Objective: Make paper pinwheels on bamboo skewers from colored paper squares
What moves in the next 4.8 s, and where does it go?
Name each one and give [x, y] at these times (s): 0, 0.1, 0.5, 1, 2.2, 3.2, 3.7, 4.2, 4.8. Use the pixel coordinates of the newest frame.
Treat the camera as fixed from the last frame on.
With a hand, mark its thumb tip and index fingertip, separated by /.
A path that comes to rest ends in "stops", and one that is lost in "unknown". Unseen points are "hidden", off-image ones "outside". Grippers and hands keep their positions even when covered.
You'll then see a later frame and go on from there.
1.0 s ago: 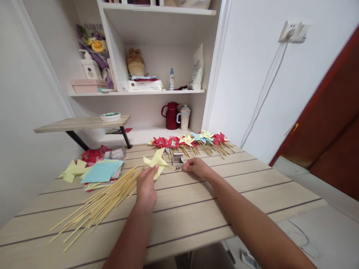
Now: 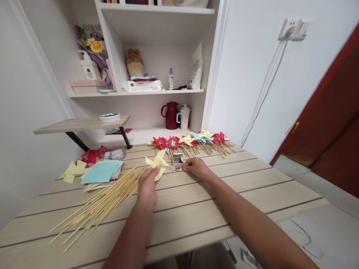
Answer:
right hand: [184, 170]/[184, 170] [184, 170]/[184, 171] [186, 178]/[185, 179] [185, 177]/[184, 175] [186, 172]/[186, 176] [187, 179]/[182, 175] [189, 178]/[185, 176] [189, 178]/[186, 177] [182, 164]/[182, 165]

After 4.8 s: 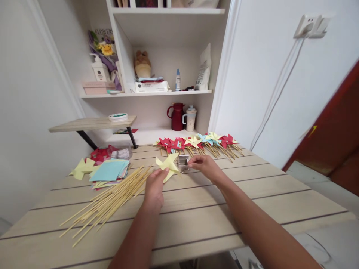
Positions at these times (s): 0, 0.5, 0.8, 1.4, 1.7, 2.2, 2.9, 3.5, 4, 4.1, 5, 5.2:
yellow paper pinwheel: [168, 164] [172, 164] [176, 165] [178, 164] [178, 164] [178, 165] [178, 165] [176, 164] [173, 163] [174, 164] stops
right hand: [188, 165]/[189, 167] [181, 171]/[182, 170] stops

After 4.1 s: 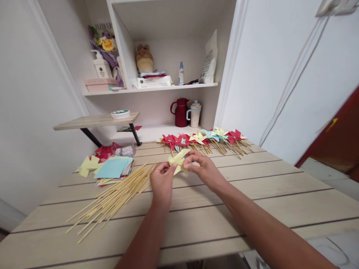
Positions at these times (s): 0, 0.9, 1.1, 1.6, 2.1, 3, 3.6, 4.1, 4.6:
yellow paper pinwheel: [178, 161] [181, 160] [181, 161] [182, 163] [182, 161] [182, 163] [181, 167] stops
right hand: [183, 166]/[185, 168] [184, 167]/[185, 169] [184, 167]/[185, 169] [184, 164]/[185, 165] [182, 164]/[187, 160] [184, 164]/[181, 146] [185, 163]/[182, 164] stops

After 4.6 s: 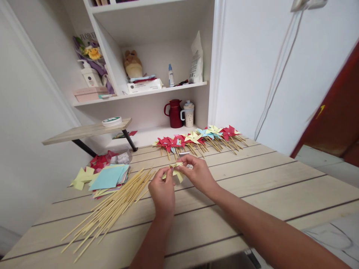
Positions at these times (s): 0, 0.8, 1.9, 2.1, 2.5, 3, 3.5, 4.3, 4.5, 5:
yellow paper pinwheel: [176, 171] [176, 171] [176, 164] [181, 164] [186, 168] [186, 169] [177, 164] [177, 166] stops
left hand: [172, 168]/[173, 170] [172, 168]/[174, 170] [170, 167]/[170, 167] [171, 169]/[174, 166] [172, 170]/[176, 167] [172, 172]/[177, 169] [165, 168]/[167, 166] [171, 166]/[173, 168] [172, 167]/[174, 168] [175, 167]/[177, 168]
right hand: [178, 166]/[178, 166] [177, 166]/[179, 165] [177, 168]/[175, 152] [177, 169]/[174, 154] [179, 167]/[178, 163] [181, 166]/[184, 163] [176, 172]/[176, 161] [183, 158]/[179, 160] [183, 158]/[181, 162] [193, 148]/[186, 161]

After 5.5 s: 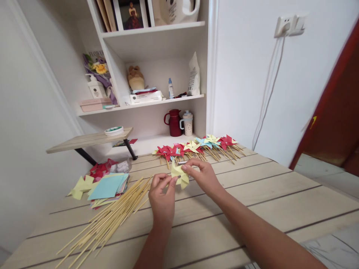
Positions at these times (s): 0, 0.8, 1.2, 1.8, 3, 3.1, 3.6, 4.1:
yellow paper pinwheel: [179, 176] [179, 173] [183, 180] [185, 179] [188, 163] [188, 162] [185, 165] [184, 165]
bamboo skewer: hidden hidden hidden hidden [156, 191] [156, 191] [161, 189] [161, 185]
left hand: [175, 177]/[177, 179] [172, 177]/[174, 178] [171, 181]/[175, 177] [175, 181]/[180, 177] [144, 178]/[147, 176] [149, 180]/[153, 180] [158, 189]/[159, 191] [159, 185]/[160, 188]
right hand: [183, 166]/[186, 173] [176, 178]/[177, 173] [180, 177]/[178, 178] [185, 174]/[180, 177] [189, 164]/[190, 163] stops

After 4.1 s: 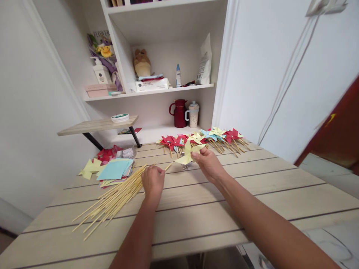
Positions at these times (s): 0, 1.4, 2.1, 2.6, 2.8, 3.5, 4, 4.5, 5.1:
yellow paper pinwheel: [188, 154] [183, 174] [190, 166] stops
bamboo skewer: [164, 171] [171, 163] [177, 163] [179, 164] [179, 164] [177, 163] [180, 165] stops
left hand: [162, 171]/[163, 174] [171, 165]/[174, 161] [173, 169]/[179, 162] [169, 173]/[179, 163] [169, 173]/[178, 163] [171, 170]/[179, 163] [177, 171]/[182, 163] stops
right hand: [191, 154]/[194, 154] [186, 169]/[181, 172] [192, 163]/[187, 164] stops

